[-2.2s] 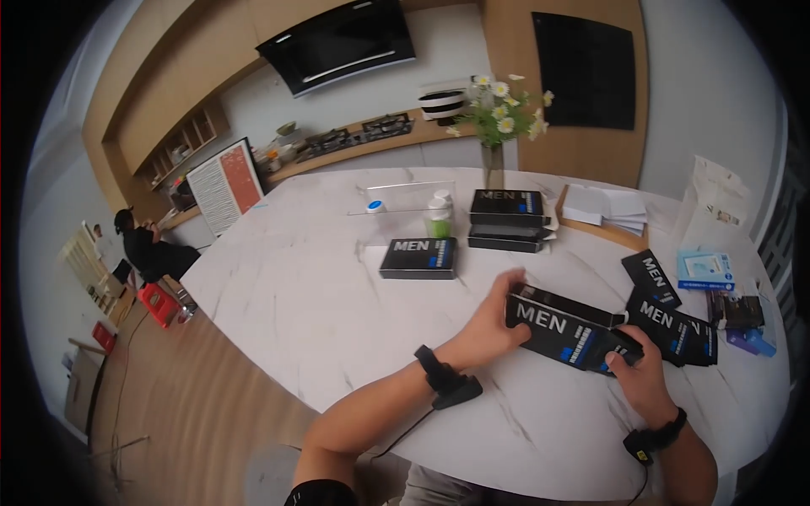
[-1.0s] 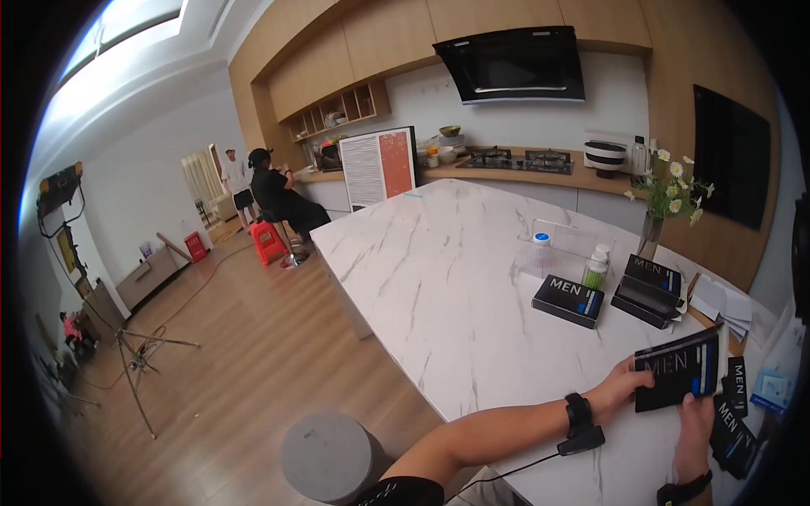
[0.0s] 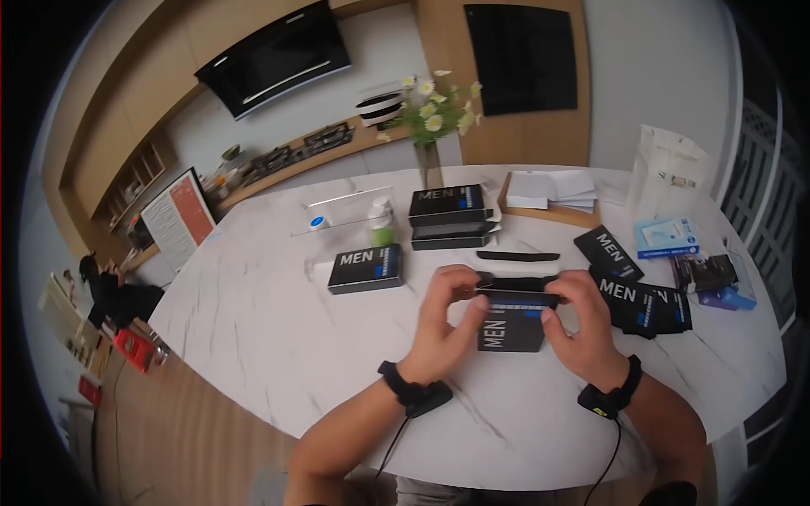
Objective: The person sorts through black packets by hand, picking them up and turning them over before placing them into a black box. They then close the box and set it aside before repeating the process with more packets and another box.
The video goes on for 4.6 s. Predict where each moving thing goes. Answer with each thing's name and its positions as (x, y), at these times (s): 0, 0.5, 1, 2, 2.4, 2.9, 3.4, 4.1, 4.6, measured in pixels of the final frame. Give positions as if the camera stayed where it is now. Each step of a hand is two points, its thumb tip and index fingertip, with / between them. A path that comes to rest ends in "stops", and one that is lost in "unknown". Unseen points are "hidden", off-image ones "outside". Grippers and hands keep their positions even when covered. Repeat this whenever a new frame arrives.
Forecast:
black MEN box: (514, 314) (517, 314) (520, 313) (358, 256) (365, 255) stops
bunch of black MEN packets: (624, 305) (624, 305) (624, 305) (624, 305) (624, 305) (621, 299) (619, 302) (612, 304) (573, 317)
left hand: (484, 302)/(476, 279) (486, 301)/(482, 267) (488, 301)/(488, 269) (376, 284)/(401, 252) (377, 281)/(404, 263) (444, 297)/(463, 270) (459, 310)/(472, 298) (472, 313)/(483, 305) (524, 334)/(522, 299)
right hand: (547, 313)/(551, 287) (548, 309)/(555, 282) (545, 311)/(554, 284) (526, 338)/(521, 336) (519, 339)/(521, 338) (623, 306)/(631, 274) (619, 320)/(628, 270) (611, 307)/(607, 278) (562, 314)/(553, 295)

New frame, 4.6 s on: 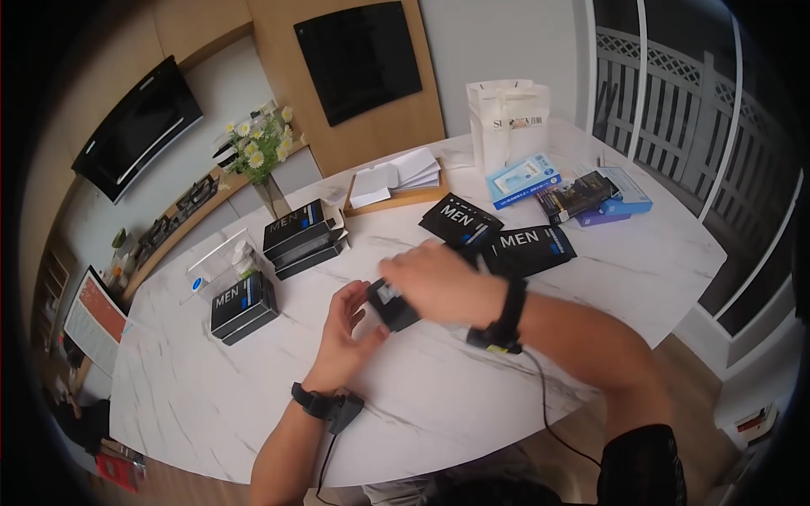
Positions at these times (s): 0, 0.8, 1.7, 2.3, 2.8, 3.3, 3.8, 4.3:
bunch of black MEN packets: (415, 293) (355, 304) (352, 306) (357, 302) (356, 294) (354, 308) stops
left hand: (381, 324)/(368, 293) (340, 322)/(329, 297) (335, 312)/(327, 301) (363, 322)/(351, 297) (369, 318)/(358, 293) (347, 312)/(377, 306) (344, 314)/(372, 310) (347, 312)/(361, 302)
right hand: (410, 293)/(392, 279) (389, 314)/(378, 278) (371, 317)/(366, 288) (381, 308)/(373, 283) (382, 313)/(381, 297) (382, 327)/(381, 312) (369, 320)/(383, 298) (385, 298)/(389, 291)

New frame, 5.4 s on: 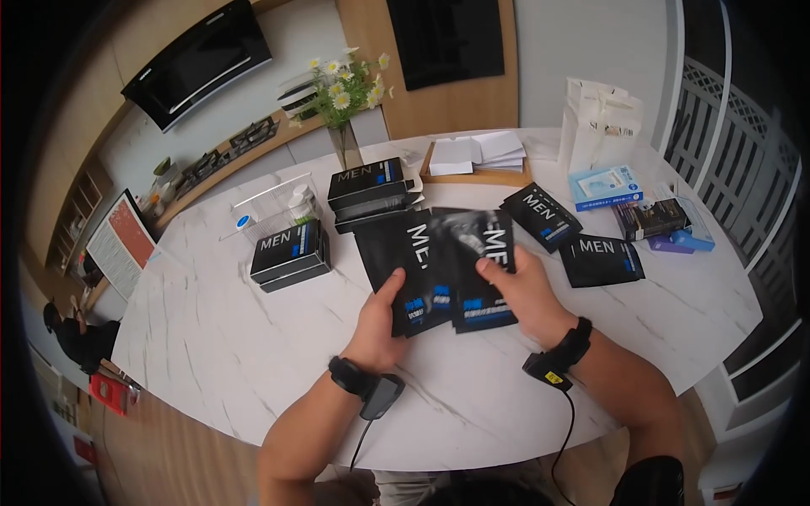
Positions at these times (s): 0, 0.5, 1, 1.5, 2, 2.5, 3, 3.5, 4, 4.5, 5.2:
bunch of black MEN packets: (438, 271) (439, 266) (439, 268) (440, 277) (440, 279) (451, 286) (447, 276) (452, 273) (446, 276) (499, 274) (501, 270)
black MEN box: (367, 182) (367, 182) (367, 182) (367, 182) (367, 182) (367, 182) (367, 182) (367, 182) (367, 182) (378, 175) (407, 192)
left hand: (406, 272)/(422, 270) (405, 271)/(419, 270) (410, 275)/(420, 268) (412, 277)/(425, 275) (413, 275)/(431, 273) (453, 303)/(456, 281) (446, 302)/(435, 265) (418, 285)/(383, 228) (421, 294)/(414, 268) (396, 176)/(396, 158) (437, 224)/(434, 167)
right hand: (480, 261)/(478, 255) (483, 259)/(479, 253) (485, 256)/(483, 252) (477, 266)/(473, 259) (472, 272)/(466, 261) (466, 281)/(459, 267) (461, 293)/(459, 262) (489, 283)/(484, 268) (474, 290)/(474, 261) (519, 289)/(516, 265) (521, 285)/(518, 260)

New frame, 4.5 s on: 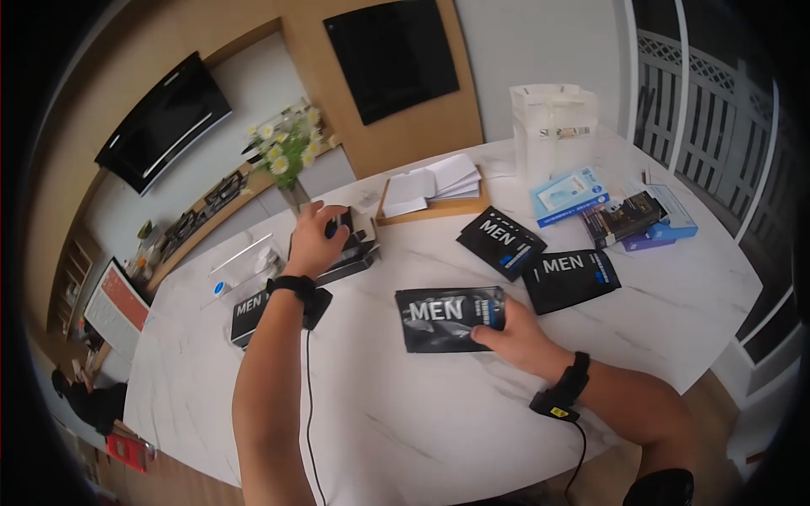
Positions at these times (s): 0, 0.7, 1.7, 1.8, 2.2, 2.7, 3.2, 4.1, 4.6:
bunch of black MEN packets: (452, 319) (454, 314) (455, 328) (454, 330) (442, 339) (445, 337) (466, 330) (438, 329) (418, 329)
black MEN box: (329, 231) (357, 245) (349, 385) (345, 389) (346, 390) (350, 347) (389, 339) (401, 340) (419, 337)
left hand: (343, 232)/(341, 212) (387, 275)/(377, 216) (398, 425)/(383, 346) (393, 432)/(383, 351) (390, 413)/(374, 345) (408, 374)/(377, 293) (374, 332)/(333, 287) (372, 367)/(373, 339) (388, 372)/(377, 331)
right hand: (473, 332)/(469, 306) (477, 326)/(472, 300) (482, 339)/(471, 316) (481, 341)/(471, 318) (471, 353)/(460, 327) (472, 348)/(463, 322) (475, 342)/(476, 312) (455, 359)/(462, 314) (465, 349)/(464, 305)

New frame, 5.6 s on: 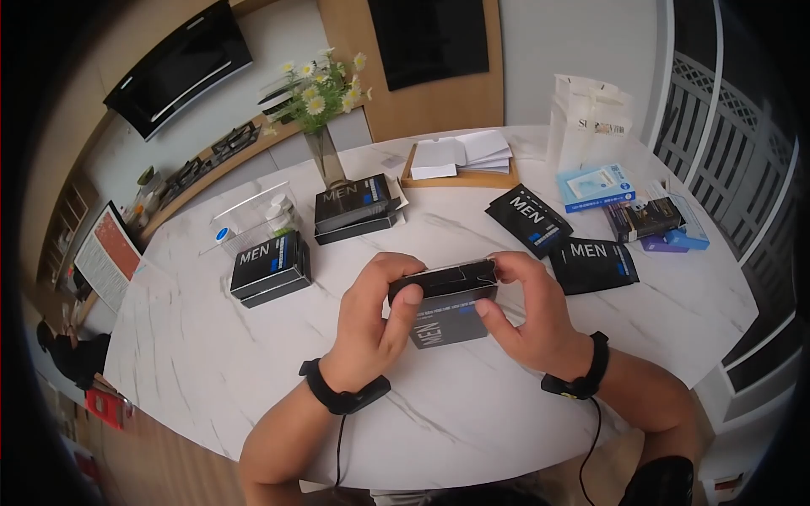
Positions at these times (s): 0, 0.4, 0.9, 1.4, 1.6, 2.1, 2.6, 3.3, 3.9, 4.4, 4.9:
black MEN box: (445, 304) (434, 298) (437, 300) (438, 299) (439, 297) (429, 302) (310, 311) (264, 253) stops
bunch of black MEN packets: (595, 266) (595, 266) (595, 266) (595, 266) (595, 266) (595, 266) (595, 266) (595, 266) (591, 266) (596, 290) (457, 284)
left hand: (417, 287)/(414, 271) (398, 287)/(407, 265) (405, 297)/(411, 274) (407, 299)/(416, 271) (407, 295)/(414, 263) (453, 351)/(407, 252) (354, 335)/(365, 291) (278, 274)/(303, 254) (393, 292)/(397, 286) (387, 304)/(393, 303) (426, 319)/(419, 286)
right hand: (485, 304)/(493, 262) (466, 295)/(462, 253) (475, 288)/(471, 267) (473, 291)/(471, 267) (454, 312)/(466, 259) (448, 325)/(469, 272) (455, 313)/(455, 308) (450, 330)/(450, 320) (591, 240)/(579, 211) (603, 301)/(606, 272) (456, 297)/(468, 283)

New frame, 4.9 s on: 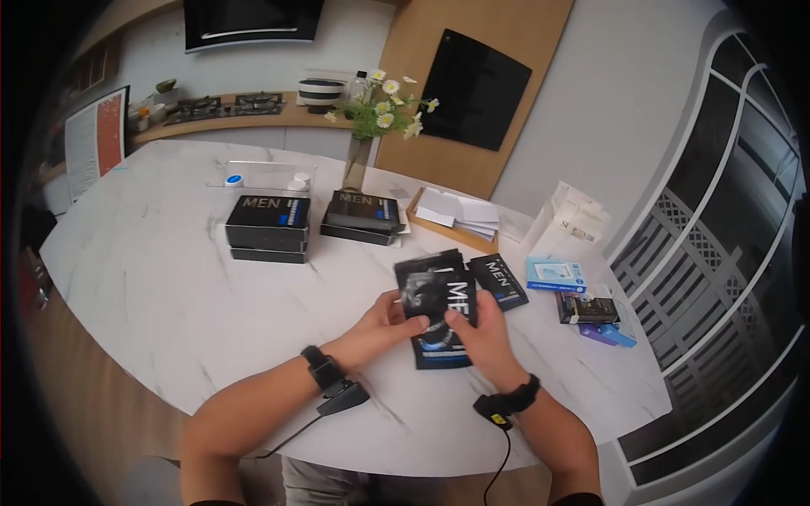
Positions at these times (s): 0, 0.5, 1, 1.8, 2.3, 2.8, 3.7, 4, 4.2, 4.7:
bunch of black MEN packets: (439, 307) (418, 284) (415, 286) (409, 297) (397, 292) (400, 297) (420, 282) (397, 296) (407, 298) (413, 312)
left hand: (425, 320)/(418, 296) (414, 296)/(409, 266) (412, 309)/(415, 290) (388, 303)/(394, 288) (378, 304)/(378, 279) (386, 301)/(382, 279) (403, 287)/(389, 267) (409, 293)/(407, 283) (406, 304)/(403, 289) (404, 315)/(411, 291)
right hand: (447, 312)/(457, 305) (423, 294)/(429, 274) (429, 304)/(438, 280) (433, 305)/(448, 273) (428, 305)/(436, 286) (435, 310)/(453, 274) (442, 289)/(446, 284) (416, 312)/(421, 303) (444, 291)/(470, 260) (428, 305)/(432, 287)

